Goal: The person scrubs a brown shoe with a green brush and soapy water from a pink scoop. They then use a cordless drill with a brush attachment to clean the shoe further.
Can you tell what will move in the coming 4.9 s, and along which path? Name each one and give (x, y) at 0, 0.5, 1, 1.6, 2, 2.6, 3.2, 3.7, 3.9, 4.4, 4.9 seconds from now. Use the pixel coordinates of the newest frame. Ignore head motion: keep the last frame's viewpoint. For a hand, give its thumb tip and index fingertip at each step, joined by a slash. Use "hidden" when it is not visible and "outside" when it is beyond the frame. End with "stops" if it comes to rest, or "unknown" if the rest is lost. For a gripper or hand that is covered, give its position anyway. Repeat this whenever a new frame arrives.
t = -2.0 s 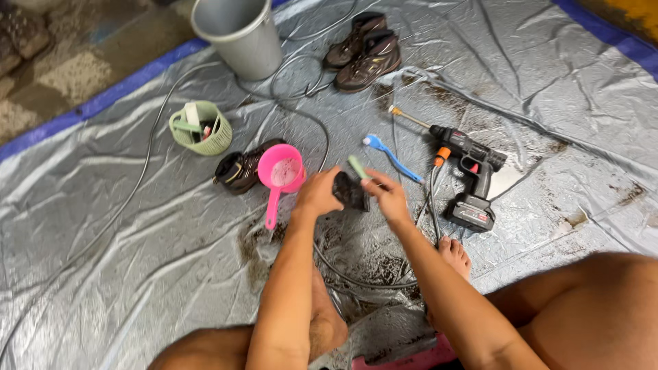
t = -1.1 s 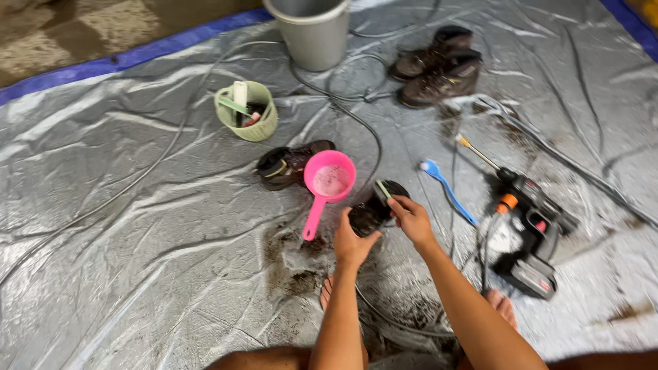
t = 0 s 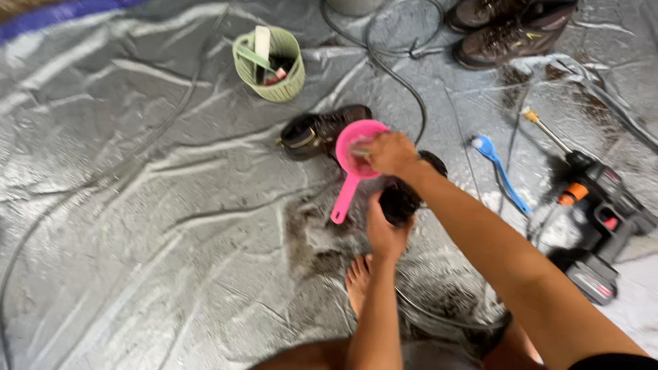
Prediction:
brown shoe with black sole: (407, 193) (431, 212) (441, 210) (447, 205) (449, 204) (469, 206) (462, 200) (470, 201) (475, 197) (474, 202) (469, 199)
green scrubbing brush: (361, 152) (458, 181) (472, 189) (483, 194) (455, 211) (460, 225) (482, 165) (491, 170) (485, 214) (482, 207) (474, 186)
left hand: (414, 215)/(384, 188) (431, 241)/(407, 202) (435, 239)/(411, 198) (440, 232)/(415, 193) (441, 235)/(418, 193) (451, 225)/(441, 192) (468, 220)/(467, 177) (477, 220)/(474, 175) (473, 216)/(473, 170) (463, 220)/(471, 176) (467, 212)/(467, 186)
right hand: (366, 156)/(356, 148) (456, 187)/(460, 181) (465, 202)/(468, 189) (480, 209)/(484, 195) (459, 233)/(457, 215) (465, 251)/(468, 230) (482, 181)/(488, 165) (488, 188)/(493, 171) (482, 237)/(488, 219) (481, 229)/(488, 212) (470, 207)/(474, 191)

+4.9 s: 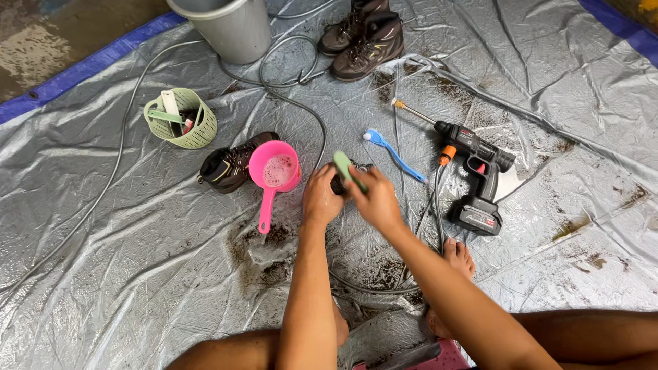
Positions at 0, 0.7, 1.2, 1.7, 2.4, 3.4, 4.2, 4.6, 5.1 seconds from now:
green scrubbing brush: (345, 168) (356, 176) (358, 183) (352, 177) (352, 170) (361, 163) (355, 158) (361, 155) (364, 158)
left hand: (349, 189)/(343, 170) (358, 195)/(346, 161) (346, 195)/(337, 161) (348, 196)/(338, 164) (347, 190)/(338, 153) (351, 191)/(341, 155) (346, 196)/(339, 163) (353, 194)/(345, 159) (354, 195)/(342, 159)
right hand: (347, 184)/(348, 171) (357, 193)/(360, 179) (360, 203)/(361, 187) (359, 194)/(356, 179) (359, 187)/(359, 172) (360, 180)/(361, 163) (356, 172)/(356, 159) (363, 167)/(363, 155) (366, 171)/(367, 160)

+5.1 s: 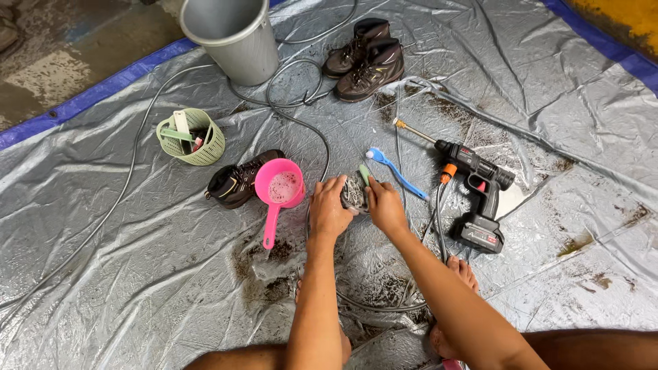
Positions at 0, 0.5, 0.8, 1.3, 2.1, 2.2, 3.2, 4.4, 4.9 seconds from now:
green scrubbing brush: (366, 176) (362, 191) (359, 186) (359, 196) (364, 216) (360, 195) (359, 175) (368, 192) (369, 182)
left hand: (356, 211)/(344, 176) (348, 216)/(335, 183) (347, 219)/(333, 186) (347, 214)/(331, 183) (351, 216)/(336, 185) (353, 217)/(337, 185) (355, 210)/(347, 178) (366, 211)/(359, 181) (367, 213)/(364, 188)
right hand: (368, 189)/(369, 178) (362, 207)/(363, 195) (358, 197)/(358, 186) (364, 213)/(363, 197) (367, 229)/(366, 214) (364, 210)/(363, 198) (361, 188)/(362, 177) (369, 209)/(370, 195) (368, 198)/(371, 185)

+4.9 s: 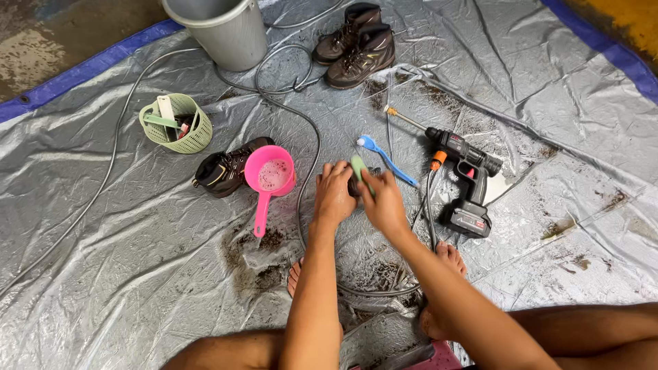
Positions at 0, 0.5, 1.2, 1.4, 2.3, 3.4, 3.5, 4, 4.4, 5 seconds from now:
brown shoe with black sole: (358, 183) (352, 183) (360, 185) (356, 183) (347, 190) (357, 191) (357, 194) (356, 200) (350, 213) (356, 203)
green scrubbing brush: (360, 169) (356, 166) (355, 194) (352, 187) (353, 172) (361, 205) (374, 190) (375, 187) (363, 201) (356, 203)
left hand: (358, 200)/(355, 175) (354, 197)/(351, 174) (350, 200)/(348, 173) (348, 201)/(344, 171) (352, 207)/(336, 174) (352, 212)/(332, 184) (355, 215)/(335, 188) (360, 212)/(332, 192) (355, 222)/(330, 202) (350, 226)/(336, 197)
right hand: (360, 185)/(362, 172) (356, 182)/(358, 168) (353, 208)/(355, 193) (352, 204)/(355, 190) (357, 187)/(356, 177) (364, 222)/(363, 208) (374, 205)/(374, 193) (372, 207)/(372, 194) (365, 217)/(363, 205) (361, 221)/(357, 210)

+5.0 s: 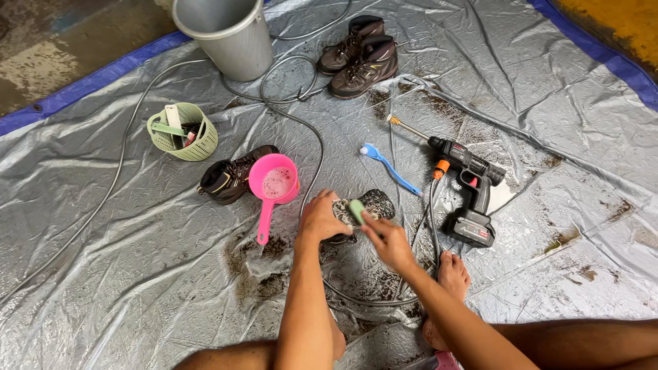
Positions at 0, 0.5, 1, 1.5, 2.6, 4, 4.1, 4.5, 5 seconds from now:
brown shoe with black sole: (358, 212) (356, 204) (354, 198) (356, 198) (351, 196) (357, 192) (347, 196) stops
green scrubbing brush: (358, 212) (364, 193) (368, 191) (370, 196) (358, 187) (351, 198) (346, 174) (347, 184) (344, 182)
left hand: (352, 235)/(338, 206) (351, 228)/(348, 197) (350, 220)/(350, 188) (351, 219)/(349, 186) (355, 216)/(346, 185) (346, 209)/(341, 187) (350, 211)/(343, 190) (351, 214)/(338, 195) (349, 213)/(340, 195)
right hand: (362, 230)/(359, 218) (363, 208)/(362, 195) (369, 204)/(370, 193) (372, 210)/(372, 199) (361, 203)/(360, 187) (352, 219)/(352, 204) (349, 192)/(348, 179) (349, 201)/(348, 186) (347, 199)/(345, 185)

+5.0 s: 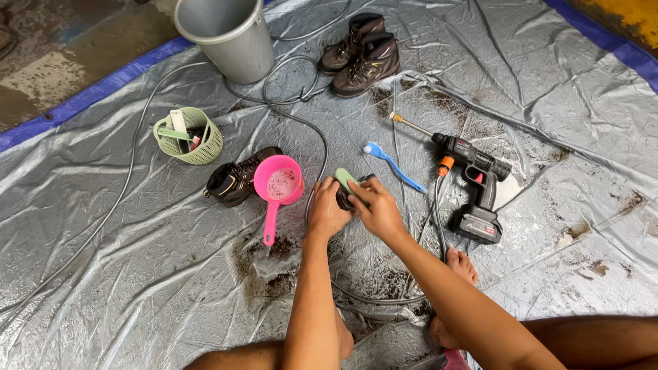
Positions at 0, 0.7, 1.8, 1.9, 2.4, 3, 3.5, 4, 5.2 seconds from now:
brown shoe with black sole: (350, 194) (361, 192) (357, 211) (357, 210) (356, 219) (360, 205) (362, 201) (365, 209) (347, 193)
green scrubbing brush: (347, 181) (354, 200) (353, 199) (367, 192) (347, 216) (361, 202) (363, 209) (386, 197) (372, 184)
left hand: (353, 211)/(344, 193) (354, 209)/(345, 187) (346, 240)/(341, 210) (345, 241)/(342, 212) (352, 256)/(347, 231) (356, 233)/(336, 203) (358, 227)/(333, 202) (375, 205)/(342, 201) (344, 187)/(325, 169)
right hand: (350, 198)/(348, 183) (359, 218)/(356, 204) (358, 215)/(356, 205) (375, 204)/(373, 198) (361, 223)/(352, 220) (369, 219)/(361, 211) (373, 226)/(366, 216) (380, 211)/(390, 195) (362, 194)/(369, 185)

